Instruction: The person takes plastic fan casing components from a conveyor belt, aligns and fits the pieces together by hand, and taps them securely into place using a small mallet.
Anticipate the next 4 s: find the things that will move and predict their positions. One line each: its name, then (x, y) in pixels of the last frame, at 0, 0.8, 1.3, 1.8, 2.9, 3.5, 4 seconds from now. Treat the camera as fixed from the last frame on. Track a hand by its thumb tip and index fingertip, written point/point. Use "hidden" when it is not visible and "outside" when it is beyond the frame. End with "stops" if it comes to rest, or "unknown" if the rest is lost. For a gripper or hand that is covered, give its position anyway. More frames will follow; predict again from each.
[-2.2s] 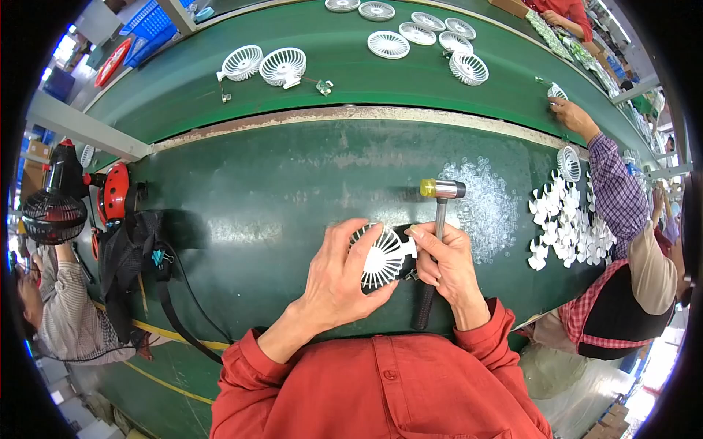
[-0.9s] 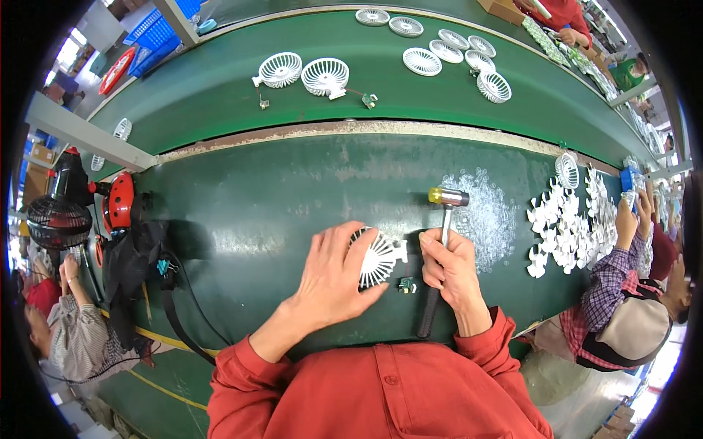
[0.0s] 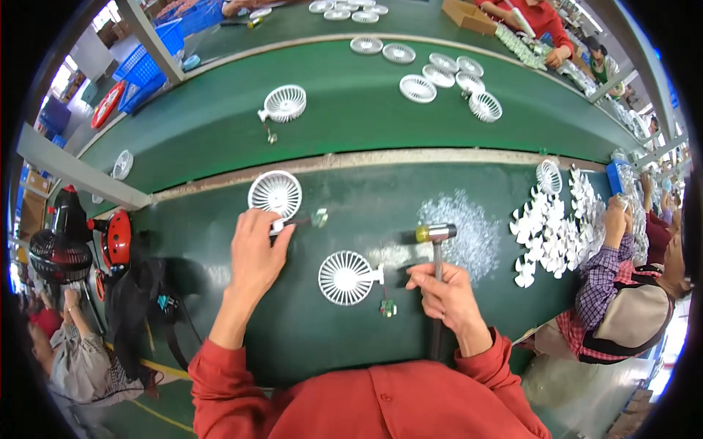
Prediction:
small mallet with yellow and black head: (437, 258) (428, 256) (425, 256) (428, 259) (426, 268) (415, 277) (417, 266)
white fan casing with wired circuit board: (345, 278) (366, 292) (369, 291) (365, 290) (361, 295) stops
white fan casing with wired circuit board: (275, 195) (242, 224) stops
left hand: (288, 230)/(277, 220) (375, 309)/(364, 264) (377, 307)/(372, 263) (376, 309)/(365, 258) (376, 316)/(361, 261) stops
right hand: (420, 275)/(413, 274) (411, 266)/(401, 272) (407, 266)/(397, 272) (407, 273)/(396, 275) (407, 285)/(398, 279) (393, 300)/(394, 280) (394, 299)/(393, 281)

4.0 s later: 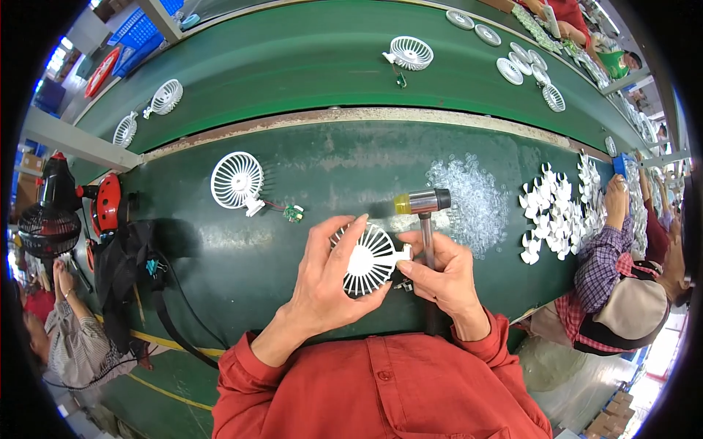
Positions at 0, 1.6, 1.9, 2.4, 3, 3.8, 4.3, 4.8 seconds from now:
small mallet with yellow and black head: (426, 229) (419, 241) (422, 226) (414, 238) (487, 215) (445, 214) (440, 221) (422, 186)
white fan casing with wired circuit board: (362, 259) (362, 257) (361, 258) (358, 248) (340, 94) (372, 53) stops
white fan casing with wired circuit board: (125, 131) (125, 131) (125, 131) (125, 131) (125, 131) (216, 169) (378, 219) (372, 223)
left hand: (377, 278)/(365, 220) (380, 273)/(360, 220) (381, 272)/(356, 221) (378, 269)/(344, 210) (348, 124)/(345, 99) (266, 132)/(261, 149) (324, 203)/(347, 203) (360, 240)/(374, 243)
right hand: (401, 265)/(399, 244) (401, 259)/(402, 241) (405, 256)/(401, 245) (397, 259)/(397, 258) (459, 216)/(461, 216) (412, 225)/(432, 230) (410, 231)/(416, 224) (412, 201)/(410, 209)

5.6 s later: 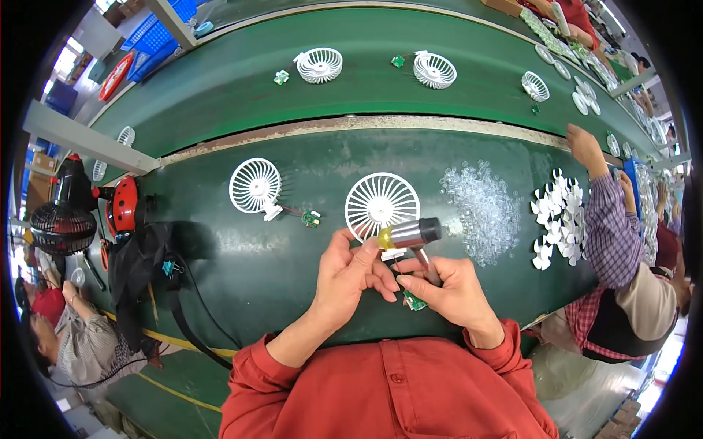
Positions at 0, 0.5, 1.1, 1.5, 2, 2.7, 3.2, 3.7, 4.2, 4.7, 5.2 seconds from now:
small mallet with yellow and black head: (418, 252) (396, 283) (399, 295) (382, 289) (378, 257) (361, 279) (437, 202) (448, 217) (453, 196) (449, 194) (435, 216)
white fan casing with wired circuit board: (382, 209) (381, 211) (396, 214) (403, 217) (382, 204) (392, 223) (389, 260) (372, 253) (368, 265) (365, 265) (372, 274)
left hand: (372, 240)/(373, 233) (390, 260)/(377, 219) (388, 270)/(346, 214) (370, 258)/(338, 213) (364, 246)/(339, 213) (369, 260)/(351, 230) (390, 288)/(388, 264) (388, 277)/(389, 258) (379, 288)/(380, 266) (387, 284)/(370, 238) (385, 293)/(377, 244)
right hand: (405, 280)/(398, 268) (407, 292)/(399, 260) (405, 282)/(399, 250) (394, 286)/(391, 256) (384, 272)/(394, 235) (386, 283)/(379, 261) (407, 233)/(409, 240) (449, 241)/(448, 221) (457, 213)/(463, 208) (453, 212)/(456, 209) (422, 236)/(413, 243)

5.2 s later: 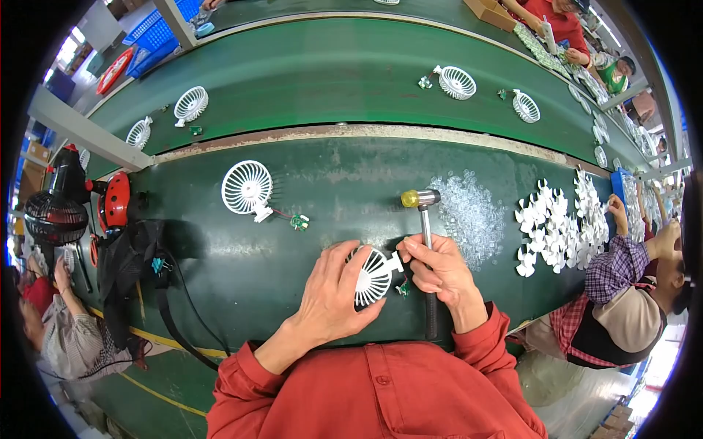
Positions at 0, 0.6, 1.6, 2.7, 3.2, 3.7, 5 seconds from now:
small mallet with yellow and black head: (425, 223) (418, 229) (410, 232) (419, 239) (404, 247) (428, 213) (395, 192)
white fan casing with wired circuit board: (366, 274) (366, 278) (357, 272) (353, 70) stops
white fan casing with wired circuit board: (138, 134) (138, 134) (138, 134) (170, 124) (239, 160) (351, 237) (321, 215)
left hand: (375, 297)/(369, 248) (375, 300)/(371, 249) (369, 295)/(364, 241) (183, 147)/(172, 137) (240, 151)/(244, 156) (306, 222)/(313, 211) (355, 247)/(367, 246)
right hand: (412, 242)/(403, 249) (404, 244)/(393, 253) (394, 261)/(384, 255) (398, 250)/(393, 241) (378, 255)/(379, 237) (403, 233)/(402, 227) (379, 208)/(384, 210)

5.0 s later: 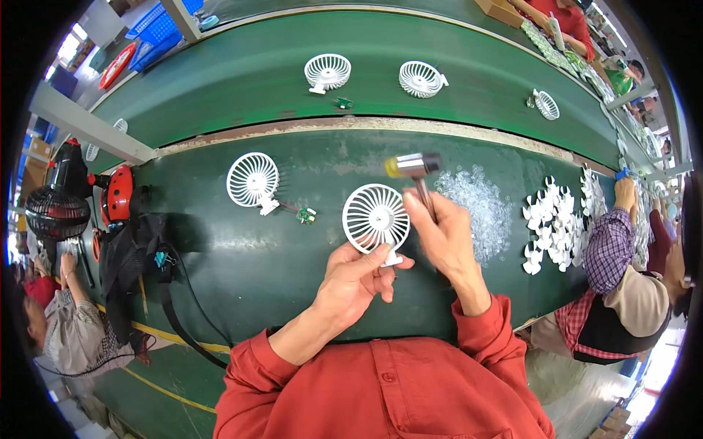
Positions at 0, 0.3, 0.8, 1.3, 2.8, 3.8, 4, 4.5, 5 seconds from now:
small mallet with yellow and black head: (422, 189) (405, 244) (414, 239) (424, 233) (394, 263) (397, 265) (384, 277) (434, 204) (444, 230)
white fan casing with wired circuit board: (376, 218) (366, 209) (361, 211) (362, 213) (364, 217) (373, 227) (376, 230) (379, 252) (376, 253)
left hand: (383, 242)/(393, 242) (371, 239)/(383, 232) (368, 237)/(382, 229) (366, 243)/(373, 234) (367, 251)/(375, 242) (368, 254)/(377, 252) (374, 250)/(380, 262) (387, 294)/(390, 272) (385, 283)/(392, 265)
right hand: (407, 204)/(409, 206) (392, 265)/(390, 249) (407, 271)/(406, 245) (409, 260)/(416, 247) (388, 278)/(393, 273) (403, 275)/(400, 262) (397, 283)/(391, 266) (407, 234)/(408, 240) (450, 249)/(448, 231)

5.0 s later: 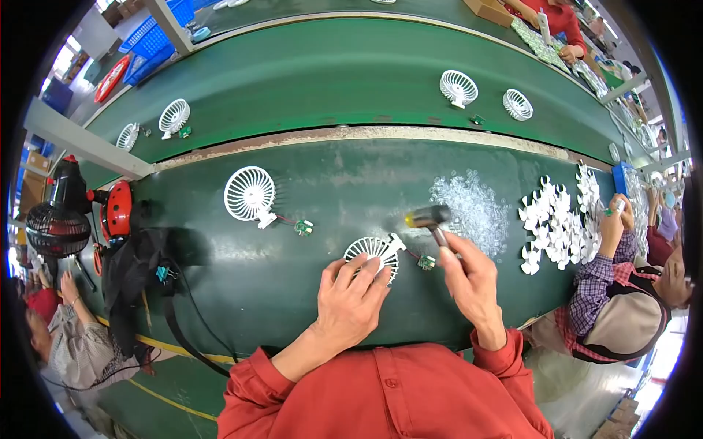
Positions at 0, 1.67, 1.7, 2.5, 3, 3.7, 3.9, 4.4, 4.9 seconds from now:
small mallet with yellow and black head: (438, 235) (421, 233) (421, 233) (427, 230) (426, 233) (446, 228) (459, 214) (499, 275) (471, 249)
white fan casing with wired circuit board: (370, 261) (380, 285) (380, 285) (375, 277) (376, 279) (385, 260) (389, 219) (380, 68) (380, 68)
white fan casing with wired circuit board: (127, 137) (127, 137) (127, 137) (127, 137) (127, 137) (127, 137) (127, 137) (127, 137) (202, 93)
left hand: (383, 290)/(388, 272) (388, 303)/(383, 255) (389, 304)/(384, 256) (387, 295)/(372, 246) (389, 295)/(376, 249) (393, 285)/(371, 223) (387, 229)/(374, 188) (229, 118)/(211, 102) (215, 132)/(213, 120)
right hand: (445, 254)/(442, 236) (414, 250)/(401, 261) (413, 251)/(401, 262) (409, 255)/(397, 252) (405, 266)/(400, 257) (415, 250)/(416, 245) (434, 234)/(436, 229) (467, 250)/(459, 276) (442, 242)/(430, 234)

